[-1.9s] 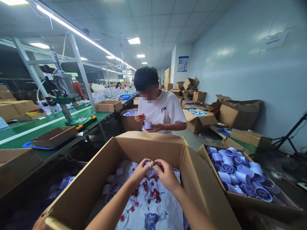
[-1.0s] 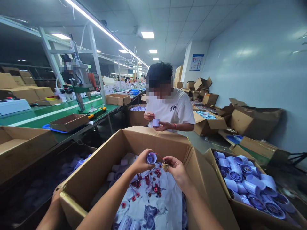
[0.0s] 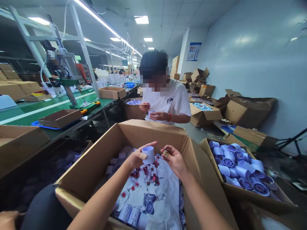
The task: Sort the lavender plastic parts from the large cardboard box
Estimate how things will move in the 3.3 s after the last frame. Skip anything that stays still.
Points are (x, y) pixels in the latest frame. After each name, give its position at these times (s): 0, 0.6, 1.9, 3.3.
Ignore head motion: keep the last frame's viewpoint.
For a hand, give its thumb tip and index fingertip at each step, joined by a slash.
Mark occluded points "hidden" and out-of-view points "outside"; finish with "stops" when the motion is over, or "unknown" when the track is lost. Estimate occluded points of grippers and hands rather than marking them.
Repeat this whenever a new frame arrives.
lavender plastic cup: (148, 155) (148, 154) hidden (159, 155)
small red wired component: (163, 152) (164, 152) (155, 163) hidden
right hand: (163, 153)/(164, 149) (166, 151)/(165, 149) (156, 166)/(151, 165) (160, 154)/(159, 153)

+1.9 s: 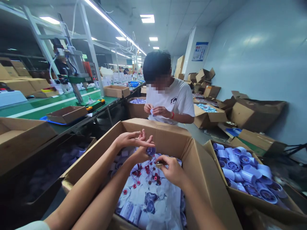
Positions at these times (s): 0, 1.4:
right hand: (159, 165)/(154, 164) (164, 153)/(162, 152)

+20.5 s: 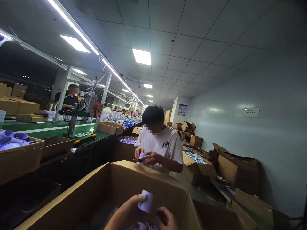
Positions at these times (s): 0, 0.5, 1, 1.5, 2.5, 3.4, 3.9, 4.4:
lavender plastic cup: (146, 201) (141, 197) (147, 208) (145, 205) (146, 212) (156, 221) (159, 220) (161, 223)
small red wired component: hidden (159, 213) (165, 208) (173, 204) (160, 229) (170, 223) hidden hidden
left hand: (147, 196)/(148, 202) (143, 191)/(145, 191) (153, 219)/(155, 199) (152, 218)/(154, 194) (146, 222)/(155, 201) (162, 224)/(164, 204) (161, 203)/(164, 202) (172, 206)/(169, 202)
right hand: (151, 218)/(154, 218) (154, 213)/(157, 211) (163, 207)/(163, 205) (174, 204)/(172, 200) outside/(153, 225) (165, 222)/(162, 217) (167, 218)/(168, 213) (167, 217)/(170, 213)

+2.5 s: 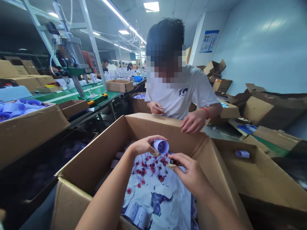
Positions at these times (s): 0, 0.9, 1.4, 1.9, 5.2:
lavender plastic cup: (161, 147) (171, 152) (173, 152) (175, 153) (280, 187)
small red wired component: (172, 162) (182, 157) hidden hidden hidden
left hand: (159, 157)/(167, 142) (174, 160)/(177, 144) (172, 147)/(176, 145) (184, 147)/(182, 143) (164, 170)/(155, 169)
right hand: (173, 164)/(165, 159) (177, 156)/(175, 153) (179, 155)/(180, 151) (179, 154)/(182, 151) (162, 173)/(158, 167)

